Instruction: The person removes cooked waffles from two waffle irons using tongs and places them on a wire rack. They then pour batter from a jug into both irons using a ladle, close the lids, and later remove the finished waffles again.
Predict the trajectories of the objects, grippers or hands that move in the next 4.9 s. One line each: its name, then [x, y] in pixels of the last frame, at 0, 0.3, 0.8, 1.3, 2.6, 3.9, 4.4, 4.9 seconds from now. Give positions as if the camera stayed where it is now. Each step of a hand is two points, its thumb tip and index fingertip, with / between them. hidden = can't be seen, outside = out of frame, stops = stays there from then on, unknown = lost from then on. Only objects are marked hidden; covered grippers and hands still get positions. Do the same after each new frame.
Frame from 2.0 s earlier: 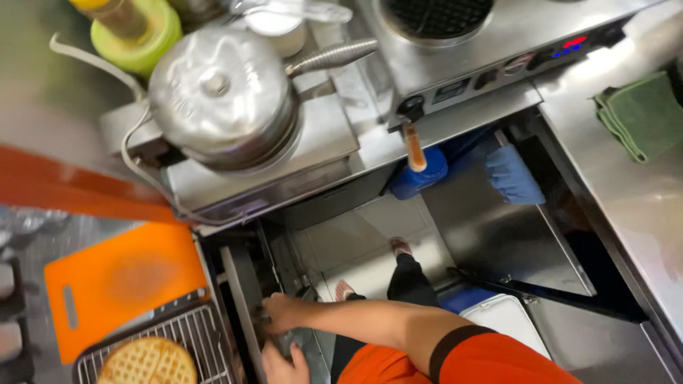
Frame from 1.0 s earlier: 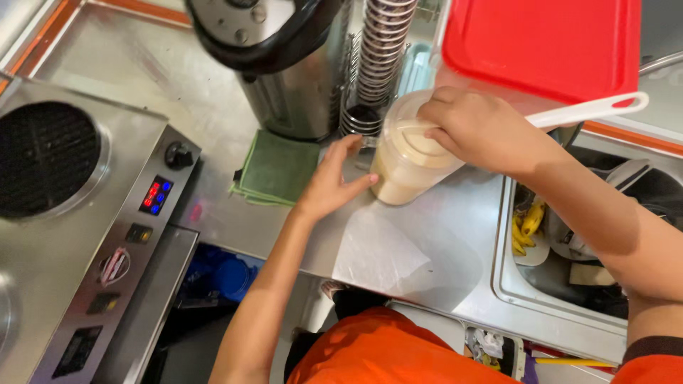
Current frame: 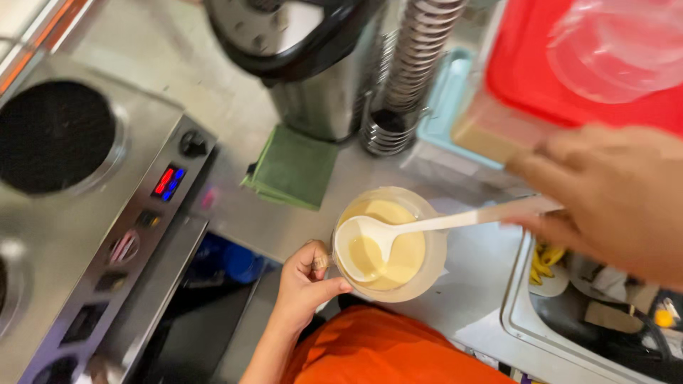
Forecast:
clear plastic batter jug: [390, 245] [331, 270] [231, 299] [158, 320] [108, 344] [127, 349] stops
white plastic ladle: [438, 224] [372, 238] [252, 271] [193, 276] [152, 222] outside outside outside
left hand: [350, 284]/[316, 276] [297, 328]/[262, 334] [206, 376]/outside outside outside outside stops
right hand: [532, 205]/[530, 158] [459, 227]/[411, 213] [249, 273]/[219, 275] [199, 244]/[172, 245] [127, 150]/[119, 156] outside outside outside

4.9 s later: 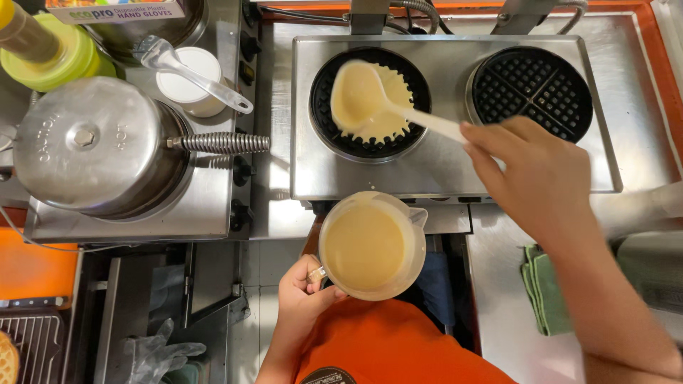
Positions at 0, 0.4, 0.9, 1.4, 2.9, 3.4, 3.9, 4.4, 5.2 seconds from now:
white plastic ladle: [400, 111] [383, 92] [401, 71] [449, 68] [381, 69] [367, 73] [399, 95] [392, 119] [444, 71]
right hand: [476, 144]/[477, 129] [456, 123]/[457, 111] [468, 109]/[471, 96] [522, 114]/[524, 99] [435, 98]/[432, 96] [423, 109]/[416, 98] [463, 131]/[461, 127] [470, 166]/[465, 155] [509, 106]/[503, 100]

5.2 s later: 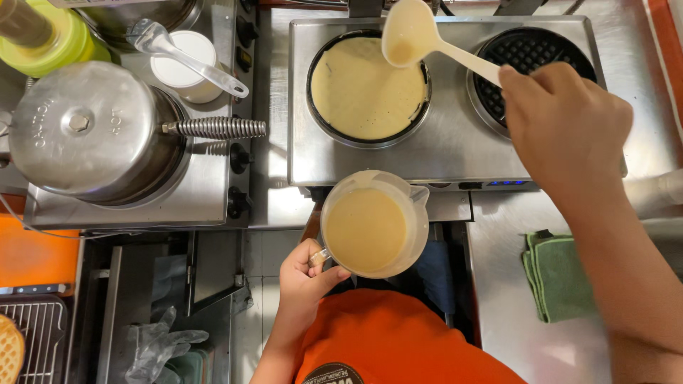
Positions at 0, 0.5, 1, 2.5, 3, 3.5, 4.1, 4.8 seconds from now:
clear plastic batter jug: [375, 224] [373, 224] [372, 224] [330, 300] [286, 314] [277, 349] [430, 347] [547, 277]
white plastic ladle: [443, 48] [380, 55] [462, 77] [265, 273] [265, 273] [265, 273] [476, 352] [589, 299]
steel waffle iron lid with black handle: hidden hidden hidden hidden [390, 38] [383, 92] stops
left hand: [346, 269]/[311, 272] [346, 269]/[313, 272] [346, 269]/[311, 273] [311, 363]/[286, 326] outside/[256, 343] outside/[239, 367] outside/[340, 369] [494, 312]/[452, 294]
right hand: [509, 81]/[503, 74] [450, 89]/[446, 81] [530, 124]/[530, 117] unknown

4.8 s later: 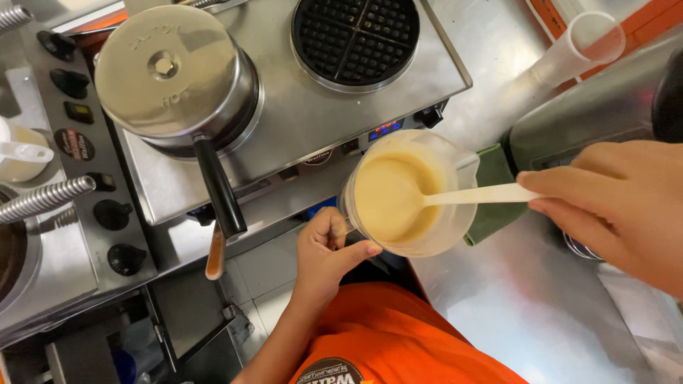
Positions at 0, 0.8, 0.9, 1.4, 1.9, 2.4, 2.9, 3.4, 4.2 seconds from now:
clear plastic batter jug: [412, 193] [392, 177] [391, 177] [394, 177] [394, 177] [383, 185] [368, 197] stops
white plastic ladle: [443, 198] [465, 180] [464, 179] [473, 164] [478, 75] [426, 19] [410, 1] [397, 17] [435, 21]
left hand: [376, 246]/[335, 246] [357, 230]/[318, 233] [356, 230]/[317, 233] [354, 228]/[314, 232] [354, 226]/[313, 229] [346, 234]/[307, 234] [335, 242]/[301, 245] stops
right hand: [540, 213]/[526, 179] [605, 207]/[595, 173] [607, 202]/[597, 172] [605, 150]/[594, 127] [570, 67]/[560, 46] [513, 35]/[522, 18] [476, 59]/[481, 44] [467, 81]/[471, 75] [499, 67]/[505, 54]

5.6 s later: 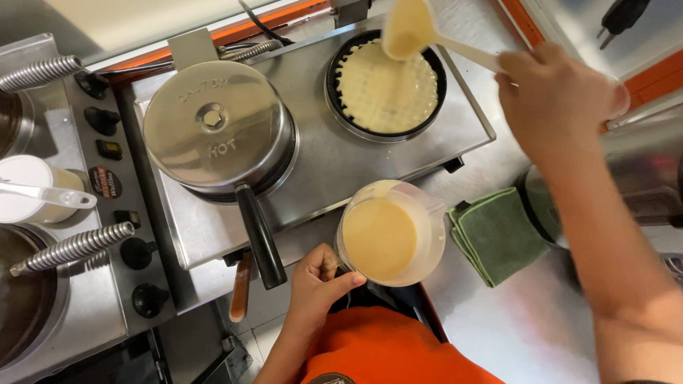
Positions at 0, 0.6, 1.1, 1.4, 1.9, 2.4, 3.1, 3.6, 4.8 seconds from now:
white plastic ladle: [443, 41] [472, 88] [386, 45] [395, 55] [389, 73] [399, 63] [449, 42] [429, 112] [459, 20]
right hand: [505, 78]/[505, 69] [540, 127]/[545, 120] [457, 73]/[460, 74] [470, 86]/[470, 87] [460, 106]/[464, 104] [467, 110]/[466, 104] [517, 94]/[516, 84] [505, 169]/[507, 152] [526, 66]/[523, 60]

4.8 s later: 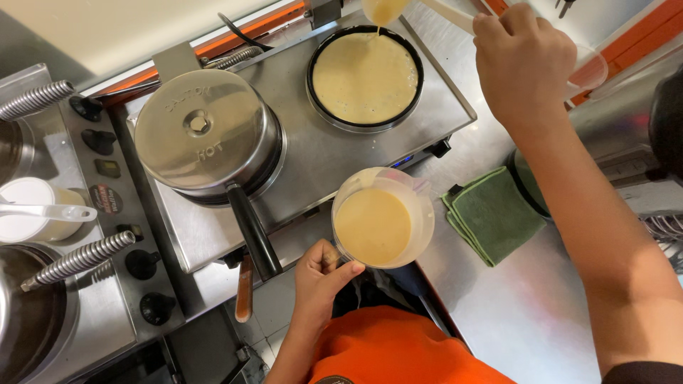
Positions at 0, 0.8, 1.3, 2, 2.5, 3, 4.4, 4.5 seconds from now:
clear plastic batter jug: [383, 218] [383, 217] [377, 216] [349, 238] [352, 252] [358, 258] [343, 280] [351, 290]
white plastic ladle: [427, 5] [463, 55] [464, 59] [383, 182] [327, 221] stops
left hand: [359, 265]/[327, 271] [361, 265]/[327, 272] [356, 264]/[325, 273] [330, 284]/[301, 291] [336, 297]/[314, 296] [340, 303]/[323, 296] [315, 324]/[308, 302] [317, 329]/[302, 314]
right hand: [491, 38]/[487, 32] [544, 114]/[541, 103] [538, 118]/[542, 109] [497, 145]/[466, 129] unknown

